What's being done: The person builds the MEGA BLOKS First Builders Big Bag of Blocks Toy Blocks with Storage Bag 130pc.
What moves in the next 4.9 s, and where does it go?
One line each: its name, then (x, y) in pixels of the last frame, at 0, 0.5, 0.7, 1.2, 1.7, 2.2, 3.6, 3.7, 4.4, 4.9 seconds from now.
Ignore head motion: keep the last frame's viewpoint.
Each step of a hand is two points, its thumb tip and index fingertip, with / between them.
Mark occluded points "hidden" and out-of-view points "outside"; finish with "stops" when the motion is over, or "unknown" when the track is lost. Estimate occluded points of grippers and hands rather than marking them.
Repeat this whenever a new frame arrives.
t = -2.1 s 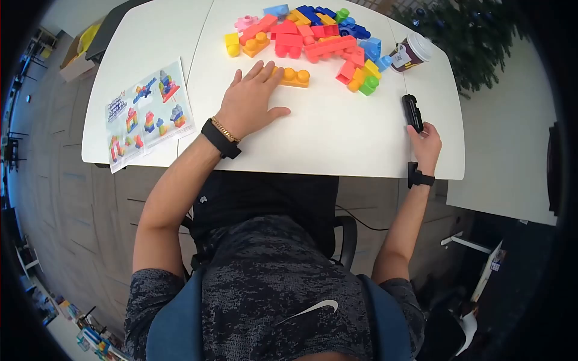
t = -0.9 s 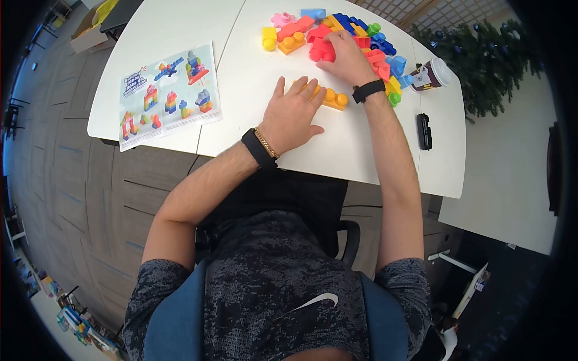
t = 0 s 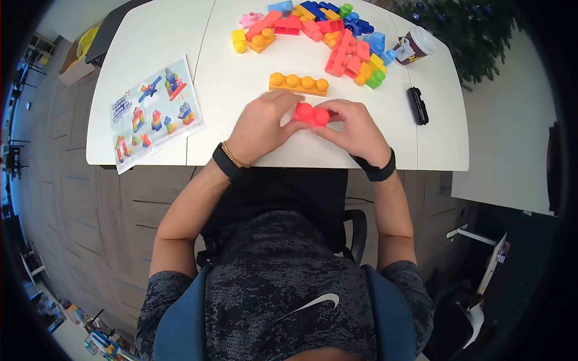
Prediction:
red two-stud block: (311, 115) (305, 93) stops
red sloped block: (287, 26) (287, 26) (287, 26) (298, 31) (296, 35) (261, 77) (273, 91) stops
red sloped block: (331, 26) (331, 26) (331, 26) (334, 16) (354, 76) (352, 109) (332, 97) stops
long coral four-stud block: (340, 53) (340, 53) (340, 53) (340, 53) (340, 53) (340, 53) (341, 46) (341, 45) (282, 62) (298, 59)
left hand: (302, 127)/(301, 95) (300, 100)/(299, 67) (301, 32)/(292, 19) (301, 27)/(293, 20) (297, 39)/(299, 19) (260, 81)/(261, 59) (268, 89)/(269, 56) (271, 83)/(266, 60) (282, 41)/(290, 41) (296, 60)/(298, 33)
right hand: (314, 127)/(317, 111) (320, 87)/(330, 68) (334, 34)/(344, 23) (328, 21)/(339, 4) (350, 86)/(354, 60) (340, 119)/(360, 100) (333, 57)/(349, 57) (334, 58)/(347, 58) (315, 84)/(325, 82) (333, 66)/(330, 54)

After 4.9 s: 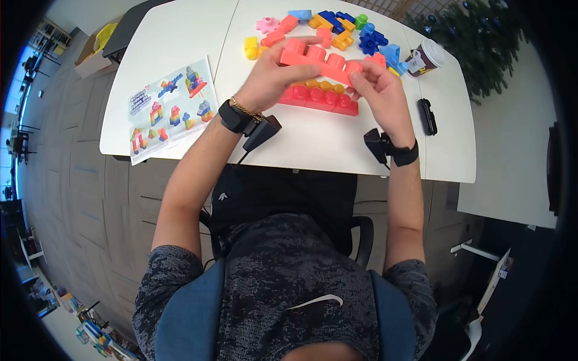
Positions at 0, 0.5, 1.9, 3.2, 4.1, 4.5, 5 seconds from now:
red two-stud block: (322, 99) (322, 99) (322, 98) (328, 99) (334, 109) stops
long coral four-stud block: (322, 63) (325, 77) (327, 78) (329, 81) (340, 91) stops
orange two-stud block: (271, 53) (271, 53) (271, 53) (271, 53) (276, 50) (274, 67) (269, 76)
left hand: (316, 66)/(318, 41) (293, 80)/(298, 61) (297, 97)/(308, 65) (299, 105)/(303, 67) (285, 56)/(287, 40) (272, 75)/(279, 55) (274, 89)/(272, 63)
right hand: (349, 73)/(347, 63) (342, 83)/(346, 68) (342, 96)/(340, 78) (347, 106)/(346, 80) (354, 64)/(357, 46) (344, 52)/(341, 38) (341, 52)/(353, 53)

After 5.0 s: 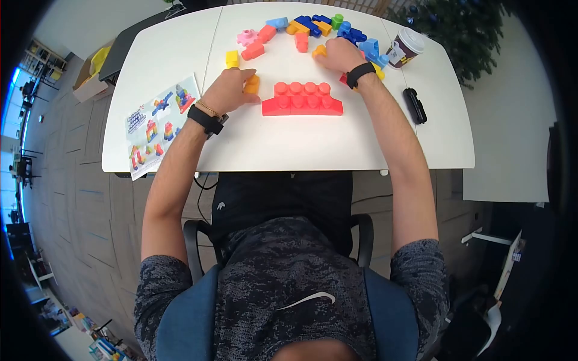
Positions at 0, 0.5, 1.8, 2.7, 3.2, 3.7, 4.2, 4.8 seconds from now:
long coral four-stud block: (303, 89) (303, 89) (303, 89) (303, 89) (303, 89) (303, 89) (322, 92) hidden
orange two-stud block: (252, 86) (250, 85) (252, 79) (299, 90) (298, 93) stops
orange two-stud block: (320, 52) (322, 65) (326, 53) (315, 91) (315, 93) stops
left hand: (256, 97)/(252, 73) (255, 96)/(249, 76) (252, 91)/(249, 63) (296, 104)/(302, 70) (297, 110)/(300, 74) (296, 113)/(299, 78) (298, 112)/(301, 80) (300, 110)/(300, 82)
right hand: (319, 54)/(331, 53) (312, 52)/(318, 58) (320, 62)/(325, 41) (313, 107)/(306, 70) (314, 110)/(310, 74) (311, 113)/(310, 80) stops

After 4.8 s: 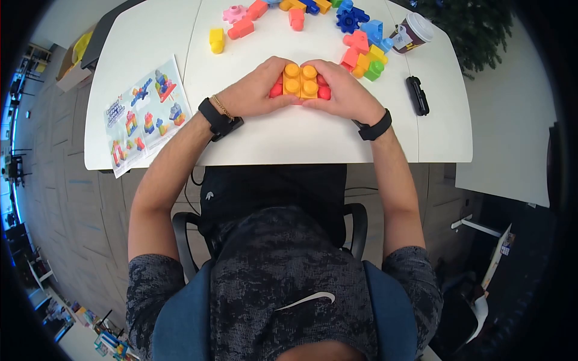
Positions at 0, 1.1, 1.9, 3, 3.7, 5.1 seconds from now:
orange two-stud block: (293, 5) (293, 5) hidden (344, 21) (312, 58) (326, 56)
left hand: (294, 98)/(295, 66) (230, 55)/(227, 32) stops
right hand: (305, 102)/(306, 68) outside (288, 13)/(289, 8) (349, 6)/(331, 8) (305, 69)/(304, 50) (290, 97)/(295, 64)

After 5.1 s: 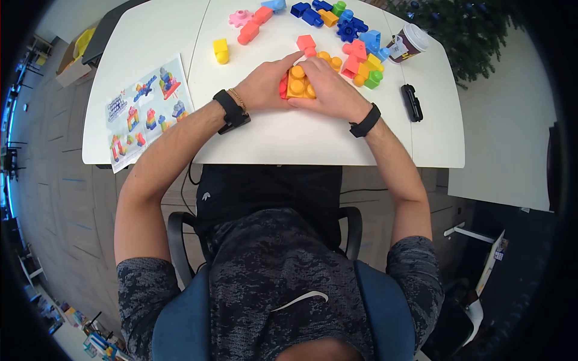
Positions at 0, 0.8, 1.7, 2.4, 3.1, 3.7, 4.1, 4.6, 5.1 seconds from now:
red sloped block: (283, 89) (283, 93) (271, 94) (271, 96) (271, 96) (271, 96) (273, 94) (279, 96) (279, 96)
long coral four-stud block: hidden (303, 82) (305, 81) (298, 64) (297, 68) (302, 55) (306, 57) (306, 51) (306, 51)
orange two-stud block: (296, 82) (357, 77) hidden (353, 105) stops
orange two-stud block: (311, 89) (369, 81) (350, 112) (369, 114) stops
coral single-stud block: (248, 32) (248, 32) (248, 32) (248, 32) (248, 32) (248, 32) (248, 32) (254, 31) (279, 70)
coral single-stud block: (307, 45) (307, 45) (307, 45) (307, 45) (307, 45) (307, 45) (307, 45) (304, 38) (304, 71)
left hand: (296, 100)/(304, 49) (292, 108)/(299, 62) (274, 107)/(275, 63) (278, 74)/(284, 51) (274, 81)/(285, 46) (271, 71)/(270, 52) (274, 105)/(276, 80) (257, 34)/(252, 21) (279, 72)/(290, 56)
right hand: (292, 100)/(298, 68) (348, 90)/(363, 64) (326, 112)/(337, 90) (311, 70)/(310, 52) (312, 78)/(315, 64) (314, 61)/(319, 48) (320, 72)/(324, 60) (304, 41)/(315, 36) (301, 74)/(301, 59)

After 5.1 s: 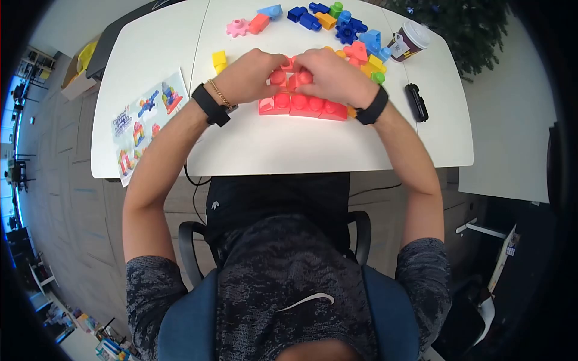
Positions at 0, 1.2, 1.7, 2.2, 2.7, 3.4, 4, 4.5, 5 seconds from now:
long coral four-stud block: (291, 63) (291, 63) (291, 63) (291, 63) (291, 63) (291, 63) (299, 36) (316, 107) (310, 100)
coral single-stud block: (258, 24) (317, 62) (312, 70) (330, 54) (309, 71) (313, 85) stops
coral single-stud block: hidden (340, 70) (330, 81) (332, 87) stops
left hand: (278, 82)/(288, 64) (318, 64)/(320, 47) (313, 80)/(308, 61) (317, 31)/(329, 37) (298, 114)/(292, 48) (292, 94)/(295, 57) (275, 45)/(276, 35) (286, 109)/(295, 91) (284, 106)/(284, 88)
right hand: (299, 82)/(299, 67) (335, 77)/(336, 55) (329, 87)/(328, 60) (328, 66)/(332, 28) (317, 75)/(318, 60) (320, 82)/(319, 75) (333, 59)/(336, 26) (332, 110)/(337, 92) (329, 104)/(332, 87)

